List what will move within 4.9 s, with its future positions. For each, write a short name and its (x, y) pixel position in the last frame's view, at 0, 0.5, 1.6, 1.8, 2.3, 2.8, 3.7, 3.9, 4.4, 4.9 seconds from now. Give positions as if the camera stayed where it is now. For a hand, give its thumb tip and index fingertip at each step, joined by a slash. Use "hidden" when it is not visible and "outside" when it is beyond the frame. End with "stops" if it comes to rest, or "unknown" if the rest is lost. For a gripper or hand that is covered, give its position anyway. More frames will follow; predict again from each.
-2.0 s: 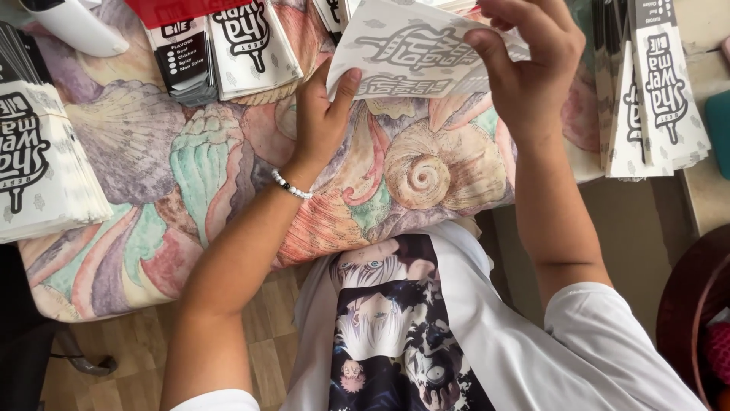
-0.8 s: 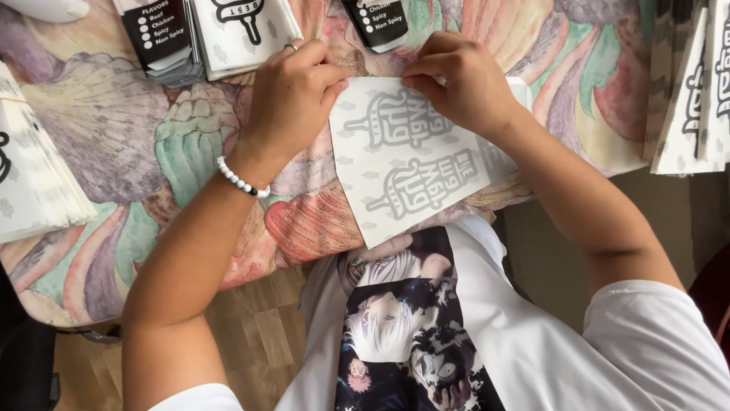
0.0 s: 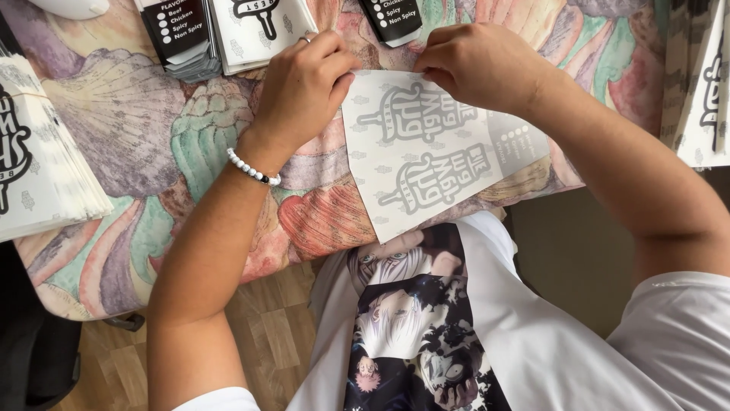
left hand: (347, 69)/(347, 71) (360, 69)/(353, 76) (349, 76)/(318, 98) (312, 73)/(302, 98) (374, 124)/(389, 78) (385, 121)/(394, 78) (379, 119)/(408, 82) (380, 109)/(419, 83) (375, 111)/(416, 82) (386, 114)/(409, 81)
right hand: (424, 68)/(421, 75) (434, 77)/(412, 78) (426, 78)/(382, 76) (426, 80)/(381, 77) (448, 77)/(414, 80) (521, 71)/(479, 75) (516, 90)/(448, 79) (516, 88)/(445, 79) (506, 87)/(513, 94) (469, 112)/(446, 88)

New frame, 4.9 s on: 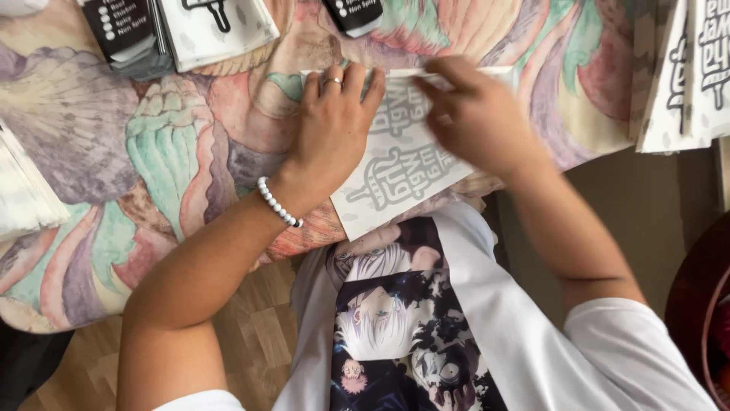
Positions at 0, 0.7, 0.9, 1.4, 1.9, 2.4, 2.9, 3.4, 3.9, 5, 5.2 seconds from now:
printed paper shawarma wrapper: (405, 143) (406, 144) (403, 145) (401, 141) (403, 143) (403, 142) (430, 136) (481, 34) (475, 59) (445, 75) (441, 64)
left hand: (354, 108)/(375, 72) (322, 96)/(351, 69) (321, 93)/(355, 69) (317, 90)/(348, 70) (323, 89)/(357, 69) (358, 80)/(353, 92) (409, 100)/(399, 87) (387, 65)/(385, 63) (270, 102)/(347, 81) (347, 62)/(351, 51) (342, 57)/(346, 46)
right hand: (438, 103)/(414, 79) (484, 89)/(471, 76) (401, 97)/(386, 92) (492, 89)/(472, 68) (405, 96)/(390, 79) (490, 85)/(468, 69) (555, 61)/(587, 19) (511, 95)/(507, 67) (577, 17)/(619, 18) unknown

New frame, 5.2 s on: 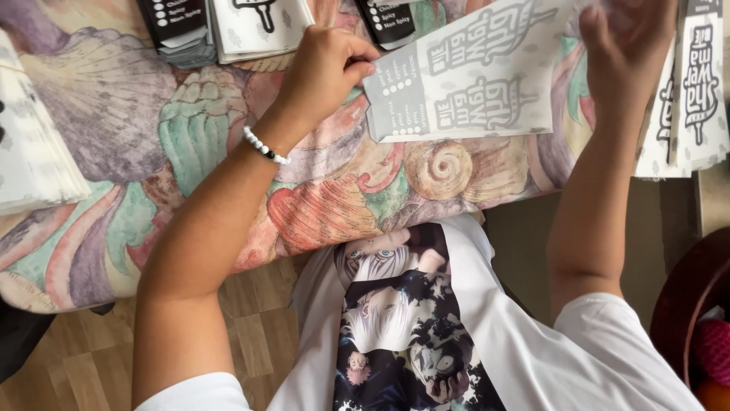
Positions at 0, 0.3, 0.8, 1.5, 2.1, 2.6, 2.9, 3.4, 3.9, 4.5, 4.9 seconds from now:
printed paper shawarma wrapper: (468, 80) (474, 78) (474, 81) (461, 78) (478, 94) (481, 100) (474, 104) stops
left hand: (376, 65)/(381, 56) (375, 64)/(382, 55) (373, 65)/(378, 61) (372, 62)/(378, 61) (389, 93)/(392, 93) (390, 138)/(394, 137) (389, 136)/(391, 137) (388, 138)/(391, 140) (377, 133)/(380, 141) (391, 141)/(386, 146) (387, 141)/(392, 147)
right hand: (580, 22)/outside (543, 43)/(544, 26) (536, 50)/(543, 32) (543, 55)/(558, 50) (433, 151)/(436, 140) (437, 150)/(435, 146) (428, 138)/(422, 136) (430, 132)/(426, 133) (450, 137)/(441, 133) (472, 134)/(462, 130) (467, 140)/(452, 133)

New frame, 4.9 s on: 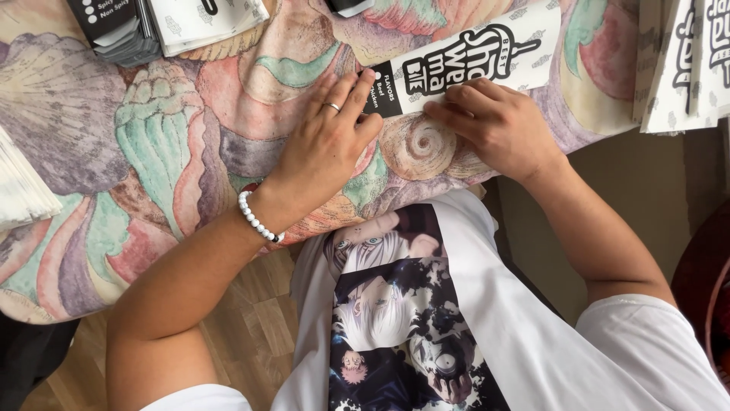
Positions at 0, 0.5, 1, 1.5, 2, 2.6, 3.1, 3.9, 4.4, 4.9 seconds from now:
left hand: (356, 123)/(363, 129) (359, 125)/(376, 126) (348, 123)/(376, 121) (364, 129)/(376, 120) (373, 129)/(383, 116) (366, 121)/(379, 116) (374, 130)/(393, 103) (376, 127)/(385, 108) (367, 123)/(388, 112) (355, 124)/(398, 108)
right hand: (447, 111)/(428, 106) (496, 94)/(474, 94) (512, 94)/(487, 91) (505, 100)/(485, 91) (481, 108)/(471, 101) (483, 90)/(465, 74) (390, 66)/(393, 60) (442, 43)/(435, 47) outside/(593, 17) (514, 92)/(494, 89)

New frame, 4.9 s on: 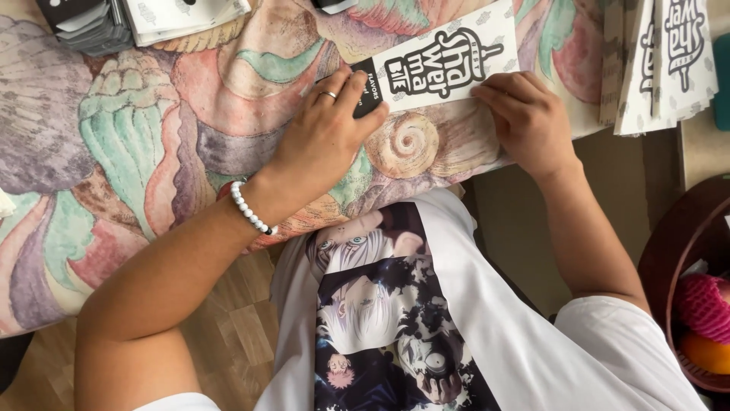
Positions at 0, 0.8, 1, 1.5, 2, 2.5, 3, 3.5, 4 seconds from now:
left hand: (339, 120)/(382, 106) (340, 117)/(365, 113) (345, 120)/(366, 114) (348, 120)/(407, 108) (365, 123)/(404, 114) (361, 124)/(408, 107) (348, 116)/(370, 98) (342, 110)/(360, 81) (367, 83)/(354, 70)
right hand: (493, 93)/(474, 89) (512, 91)/(490, 89) (497, 90)/(491, 89) (498, 88)/(490, 86) (421, 66)/(397, 51) (551, 17)/(548, 27) (490, 96)/(475, 96) (511, 89)/(500, 96) (481, 87)/(485, 58)

